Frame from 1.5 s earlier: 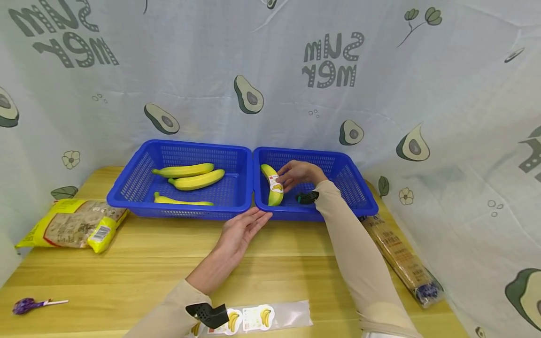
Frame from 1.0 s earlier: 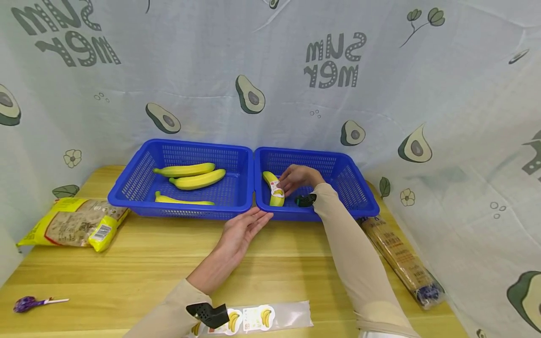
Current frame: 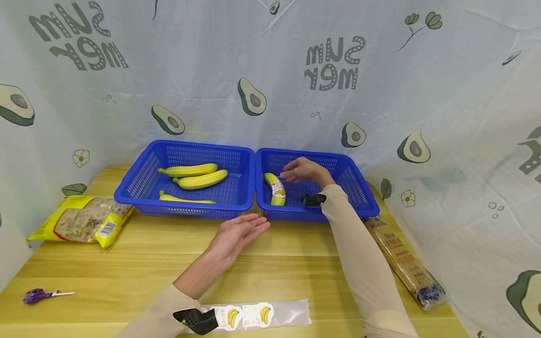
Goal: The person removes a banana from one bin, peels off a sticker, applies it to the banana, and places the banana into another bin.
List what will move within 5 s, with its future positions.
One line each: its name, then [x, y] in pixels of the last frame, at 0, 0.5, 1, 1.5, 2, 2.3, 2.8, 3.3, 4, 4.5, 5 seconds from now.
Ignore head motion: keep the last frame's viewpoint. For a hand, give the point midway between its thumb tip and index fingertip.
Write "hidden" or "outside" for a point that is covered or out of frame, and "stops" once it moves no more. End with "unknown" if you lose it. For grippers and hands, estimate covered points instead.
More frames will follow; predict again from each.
left hand: [265, 221] [240, 223] [204, 214] [167, 212] [139, 204] [134, 195] [127, 191] stops
right hand: [292, 174] [287, 162] [272, 153] [254, 154] [233, 157] [226, 164] [221, 166] [219, 168] [223, 174] [224, 181] [224, 183]

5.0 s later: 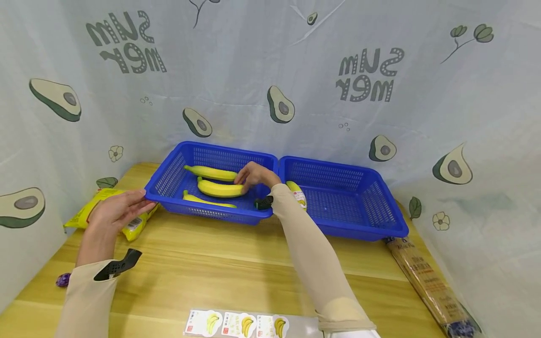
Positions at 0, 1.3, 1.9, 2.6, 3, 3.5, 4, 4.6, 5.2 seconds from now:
yellow banana with green tips: [221, 190] [228, 179] [238, 190] [250, 213] [263, 229] [279, 245] [273, 267] [269, 278] [264, 267]
left hand: [155, 191] [155, 192] [154, 192] [155, 195] [157, 205] [201, 230] [258, 254] [261, 255] [254, 257]
right hand: [247, 188] [260, 171] [274, 183] [289, 206] [295, 209] [281, 221] [261, 243] [258, 251] [287, 261]

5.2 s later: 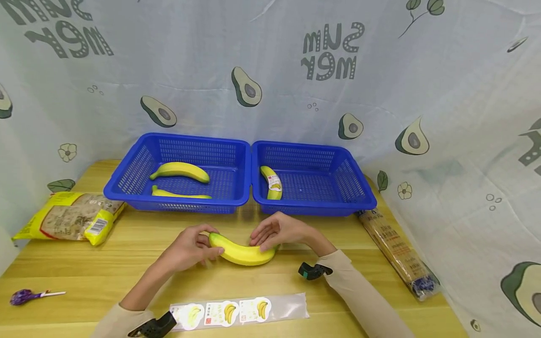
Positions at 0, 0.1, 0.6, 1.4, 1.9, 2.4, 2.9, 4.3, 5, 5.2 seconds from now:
strip of banana stickers: [238, 311] [238, 311] [238, 311] [238, 311] [238, 311] [238, 311] [241, 311] [243, 298] [241, 282] [244, 279]
white banana sticker: [255, 310] [255, 310] [255, 310] [255, 310] [255, 310] [255, 310] [255, 310] [261, 295] [260, 278] [261, 275]
left hand: [231, 246] [230, 246] [227, 246] [226, 245] [224, 245] [242, 289] [247, 317] [255, 299] [255, 282] [257, 279]
right hand: [264, 246] [269, 245] [283, 239] [286, 237] [286, 237] [287, 238] [288, 238] [289, 234] [280, 243] [269, 259]

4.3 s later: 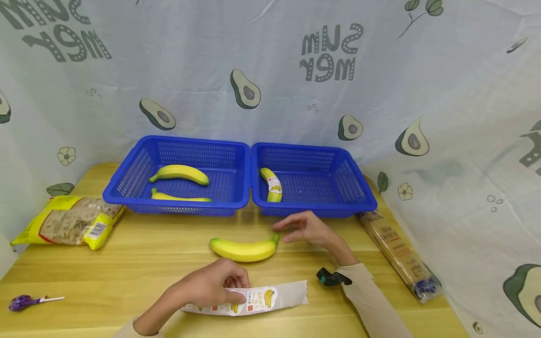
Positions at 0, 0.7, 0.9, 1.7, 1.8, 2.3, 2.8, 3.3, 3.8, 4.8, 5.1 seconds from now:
strip of banana stickers: [243, 301] [241, 285] [244, 283] [248, 280] [248, 280] [247, 279] [248, 282] [250, 288] [250, 294] [251, 301] [252, 301]
white banana sticker: [261, 299] [260, 281] [261, 278] [263, 275] [264, 275] [263, 274] [266, 278] [268, 276] [267, 272] [267, 261] [265, 262]
left hand: [255, 302] [255, 285] [257, 282] [258, 272] [258, 273] [257, 272] [257, 278] [259, 285] [260, 291] [264, 290] [261, 270]
right hand: [289, 236] [280, 246] [269, 262] [264, 271] [265, 272] [268, 273] [269, 272] [271, 267] [274, 261] [266, 255] [263, 253]

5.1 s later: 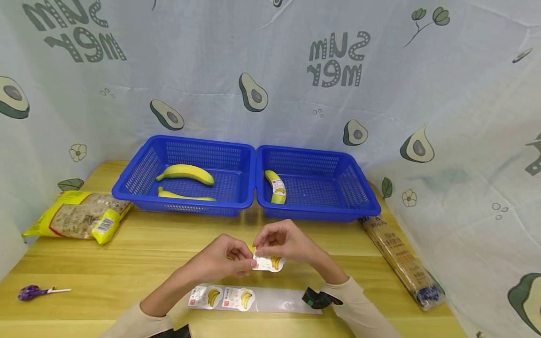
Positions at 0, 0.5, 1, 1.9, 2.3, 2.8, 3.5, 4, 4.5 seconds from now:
white banana sticker: [268, 262] [259, 252] [255, 249] [252, 252] stops
left hand: [264, 270] [256, 258] [252, 254] [248, 258] [247, 258] [246, 259] [252, 255] [253, 256] [247, 255]
right hand: [266, 253] [272, 247] [274, 245] [269, 247] [268, 247] [267, 247] [262, 255] [264, 256] [267, 255]

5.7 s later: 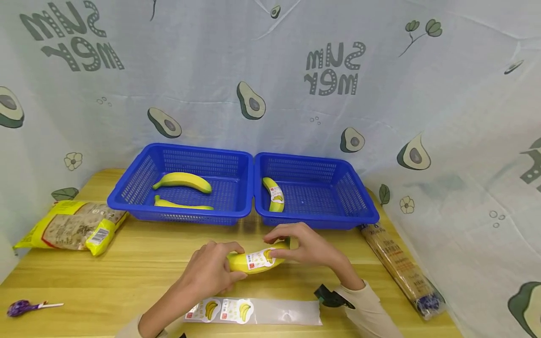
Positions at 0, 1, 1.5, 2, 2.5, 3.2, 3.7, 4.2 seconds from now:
yellow banana with green tips: [257, 261] [264, 264] [274, 247] [280, 223] [305, 207] [302, 202] [289, 184] [290, 176]
white banana sticker: [260, 259] [265, 264] [273, 247] [280, 222] [305, 203] [301, 200] [289, 180] [289, 172]
left hand: [255, 268] [261, 258] [261, 237] [269, 242] [273, 245] [274, 236] [272, 223] [273, 220]
right hand: [276, 251] [274, 266] [277, 248] [288, 220] [316, 201] [314, 197] [305, 179] [304, 171]

